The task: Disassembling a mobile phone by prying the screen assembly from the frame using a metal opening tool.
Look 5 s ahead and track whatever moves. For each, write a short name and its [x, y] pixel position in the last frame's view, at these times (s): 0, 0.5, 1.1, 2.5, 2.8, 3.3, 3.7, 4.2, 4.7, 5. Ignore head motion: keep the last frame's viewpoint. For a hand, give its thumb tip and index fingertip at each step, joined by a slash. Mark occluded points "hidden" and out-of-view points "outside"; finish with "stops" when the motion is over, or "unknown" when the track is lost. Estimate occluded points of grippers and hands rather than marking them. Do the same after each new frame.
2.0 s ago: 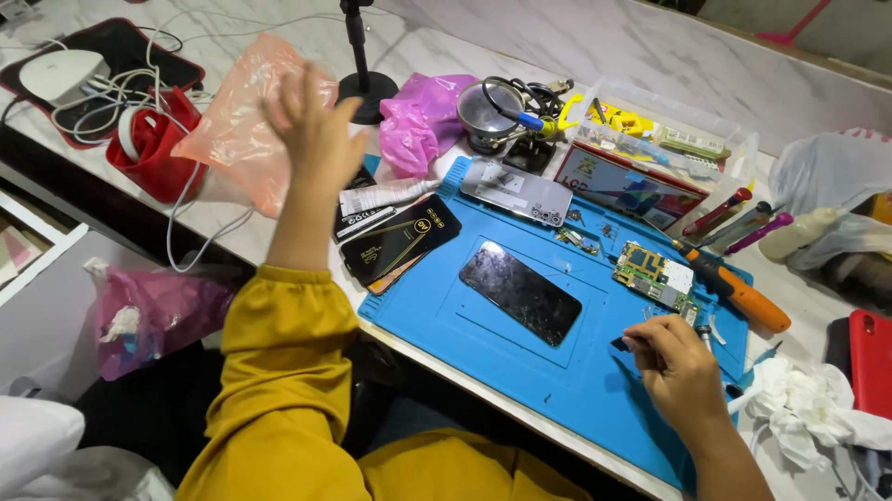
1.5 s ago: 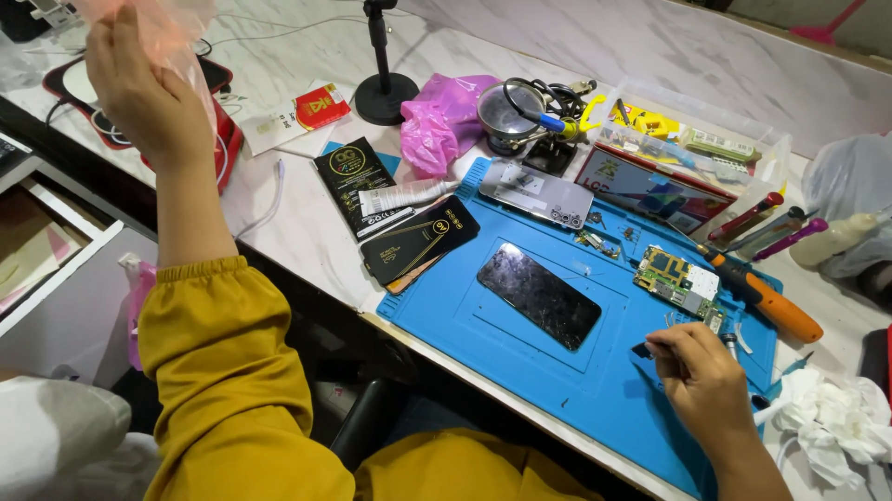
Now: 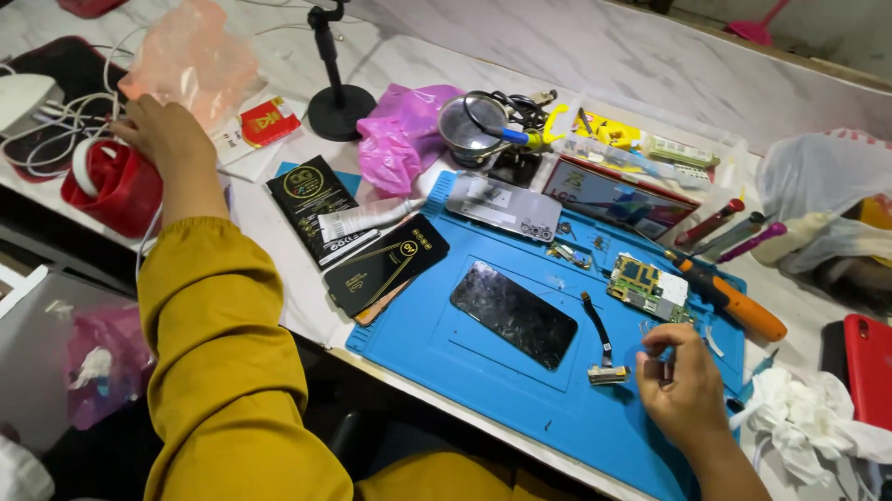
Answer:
orange plastic bag: [192, 63] [216, 142] [611, 352] [282, 361] hidden hidden hidden hidden hidden hidden
crumpled white tissue: [806, 415] [806, 415] [806, 415] [806, 415] [806, 415] [806, 415] [818, 401] [708, 417] [375, 352] [21, 350]
left hand: [186, 136]/[176, 126] [292, 226]/[240, 208] [490, 401]/[479, 400] [265, 364]/[275, 342] [223, 252]/[209, 242] [344, 208]/[350, 199] [259, 272]/[256, 265] [416, 483]/[458, 415] [389, 359]/[389, 365] [41, 338]/[28, 340]
right hand: [641, 359]/[651, 341] [645, 356]/[681, 313] [627, 422]/[750, 417] [648, 475]/[642, 454] [710, 462]/[716, 449] outside [778, 403]/[784, 372] [705, 449]/[697, 433] [616, 418]/[621, 408] [686, 394]/[695, 383]

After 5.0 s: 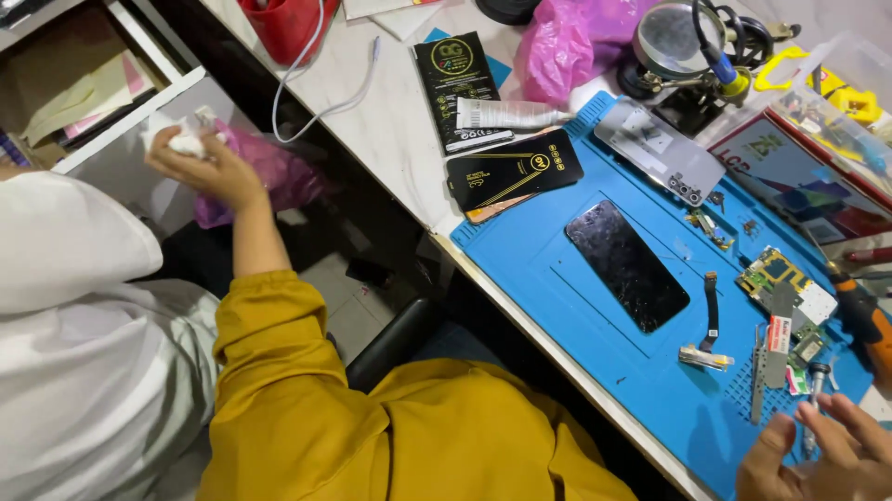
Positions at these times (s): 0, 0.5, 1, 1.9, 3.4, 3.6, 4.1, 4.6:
crumpled white tissue: [176, 138] [216, 134] hidden hidden hidden hidden hidden hidden
black AG screen protector with replacement display: [514, 171] [514, 171] [514, 171] [514, 171] [530, 180] [532, 184] [540, 170] [499, 137]
left hand: [192, 133]/[180, 131] [243, 152]/[235, 146] [257, 152]/[265, 148] [259, 175]/[253, 165] [520, 229]/[524, 167] [521, 224]/[532, 164] [521, 199]/[529, 147] [482, 135]/[501, 120]
right hand: [790, 413]/[811, 408] [793, 412]/[810, 401] [781, 409]/[795, 401] [778, 405]/[781, 393] [771, 412]/[774, 402] [761, 410]/[763, 396] [757, 406]/[758, 392] [754, 406]/[757, 391]

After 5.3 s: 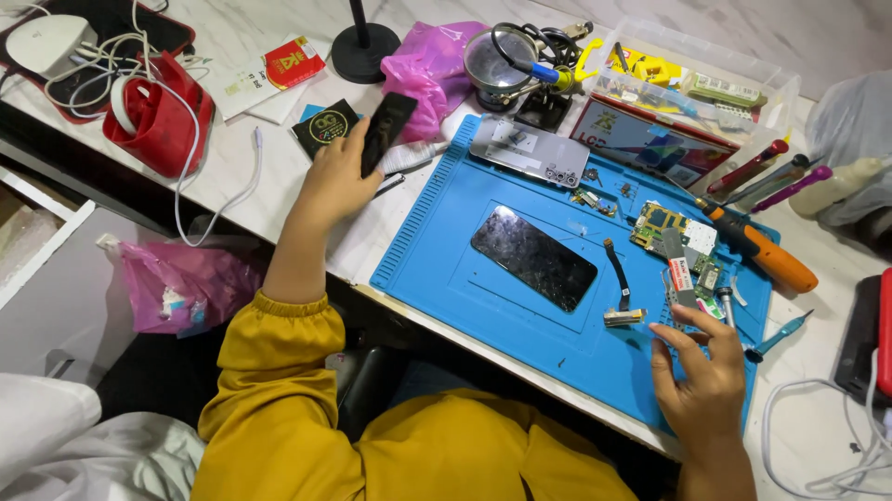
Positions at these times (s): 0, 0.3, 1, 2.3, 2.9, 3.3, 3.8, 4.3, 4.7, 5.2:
black AG screen protector with replacement display: [383, 135] [371, 132] [333, 143] [304, 89] [330, 97] [278, 98] [300, 105] [377, 202] [382, 203] [368, 207]
black 9D screen protector packet: [332, 134] [356, 176] [344, 202] [288, 83] [333, 112] [322, 89] [344, 117] [381, 251] [403, 222] [404, 221]
red and white card packet: [270, 77] [270, 77] [270, 77] hidden [344, 85] [265, 32] hidden hidden hidden hidden
left hand: [378, 172]/[363, 117] [373, 171]/[355, 115] [351, 162]/[314, 115] [305, 107]/[240, 61] [311, 124]/[309, 104] [300, 109]/[249, 65] [309, 140]/[281, 82] [364, 215]/[368, 154] [387, 226]/[360, 171] [336, 293]/[355, 212]

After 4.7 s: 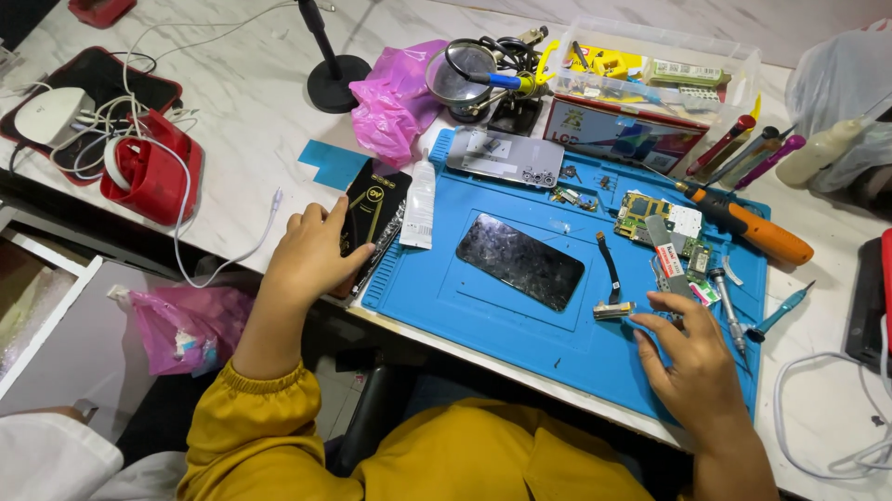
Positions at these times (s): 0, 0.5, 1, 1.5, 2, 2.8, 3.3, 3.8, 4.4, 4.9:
black AG screen protector with replacement display: [368, 223] [355, 228] [365, 219] [360, 216] [350, 210] stops
black 9D screen protector packet: [387, 239] [388, 238] [394, 232] [394, 221] [389, 215] stops
cracked phone screen assembly: [520, 262] [520, 262] [520, 262] [520, 262] [520, 262] [528, 263] [593, 187] [584, 209] [640, 254] [714, 209]
left hand: [372, 245]/[341, 195] [331, 315]/[341, 235] [368, 300]/[342, 231] [377, 268]/[377, 218] [444, 273]/[450, 248] [506, 290]/[537, 241] [618, 182]/[640, 166] [618, 205]/[642, 202] [634, 254]/[649, 252] [609, 196]/[604, 169]
right hand: [641, 333]/[635, 315] [645, 338]/[640, 317] [644, 337]/[640, 317] [646, 339]/[640, 320] [650, 337]/[644, 321] [659, 324]/[652, 312] [661, 320]/[653, 309] [637, 323]/[639, 308] [646, 255]/[645, 256] [796, 216]/[781, 231]

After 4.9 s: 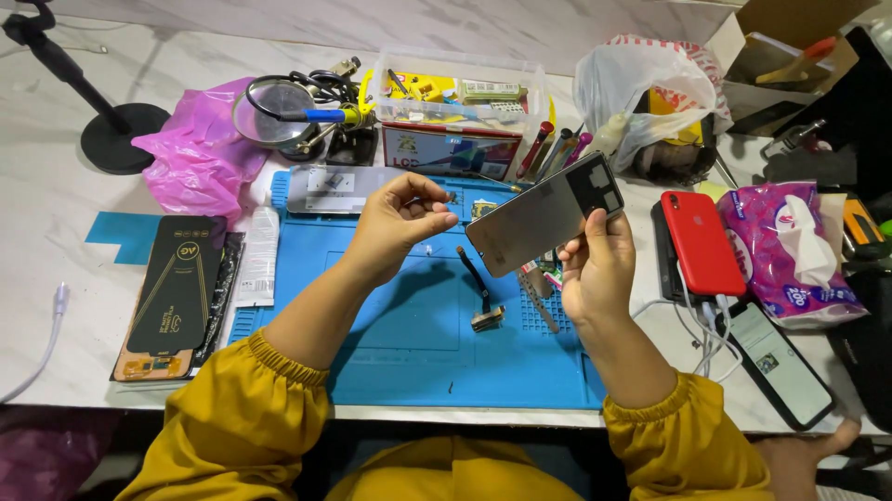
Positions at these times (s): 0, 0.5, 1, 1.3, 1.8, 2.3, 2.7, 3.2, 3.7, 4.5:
cracked phone screen assembly: [544, 214] [524, 225] [505, 244] [487, 257] [451, 227] [478, 247] [487, 258] [482, 274] [456, 258] [491, 292]
flat metal opening tool with red and white label: [535, 276] [535, 276] [535, 276] [535, 276] [535, 276] [524, 263] [525, 272] [509, 253] [526, 254] [644, 288]
left hand: [453, 221]/[442, 197] [454, 230]/[443, 200] [461, 225]/[455, 201] [451, 210]/[465, 199] [451, 216]/[443, 214] [472, 242]/[463, 252] [481, 252]/[480, 252] [492, 266]/[485, 262] [463, 227]/[456, 227] [503, 303]/[493, 289]
right hand: [601, 210]/[594, 224] [579, 214]/[573, 225] [548, 226]/[545, 233] [526, 245]/[525, 253] [474, 290]/[480, 278] [518, 272]/[534, 261] [514, 281]/[519, 270] [510, 262]/[519, 255] [514, 258]/[525, 254] [609, 294]/[619, 286]

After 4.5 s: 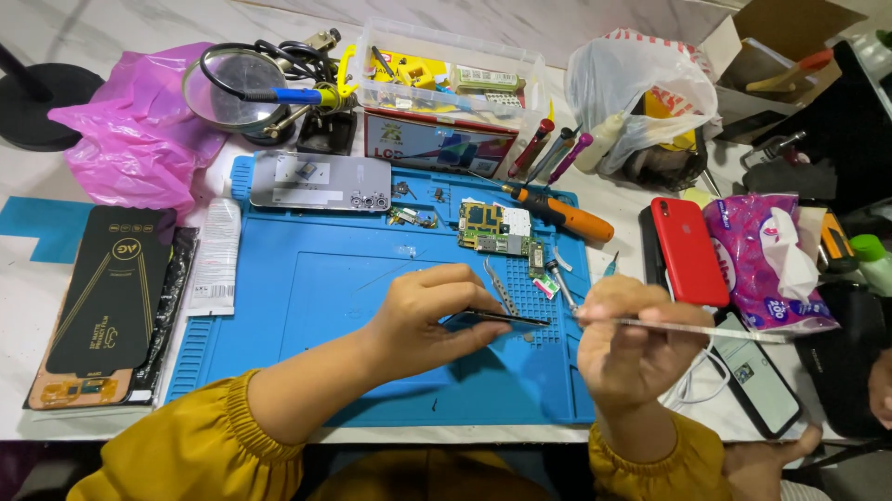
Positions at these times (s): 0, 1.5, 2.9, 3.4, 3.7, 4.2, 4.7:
cracked phone screen assembly: [495, 317] [505, 338] [506, 344] stops
flat metal opening tool with red and white label: [676, 327] [657, 351] [651, 384] [640, 392] [642, 388] [653, 376] [664, 376]
left hand: [508, 330]/[498, 315] [510, 347]/[507, 334] [511, 353]/[509, 339] stops
right hand: [633, 329]/[644, 321] [601, 344]/[594, 339] [591, 363]/[592, 358] [568, 358]/[580, 361] [589, 369]/[583, 360] [590, 359]/[591, 354] [604, 366]/[596, 355]

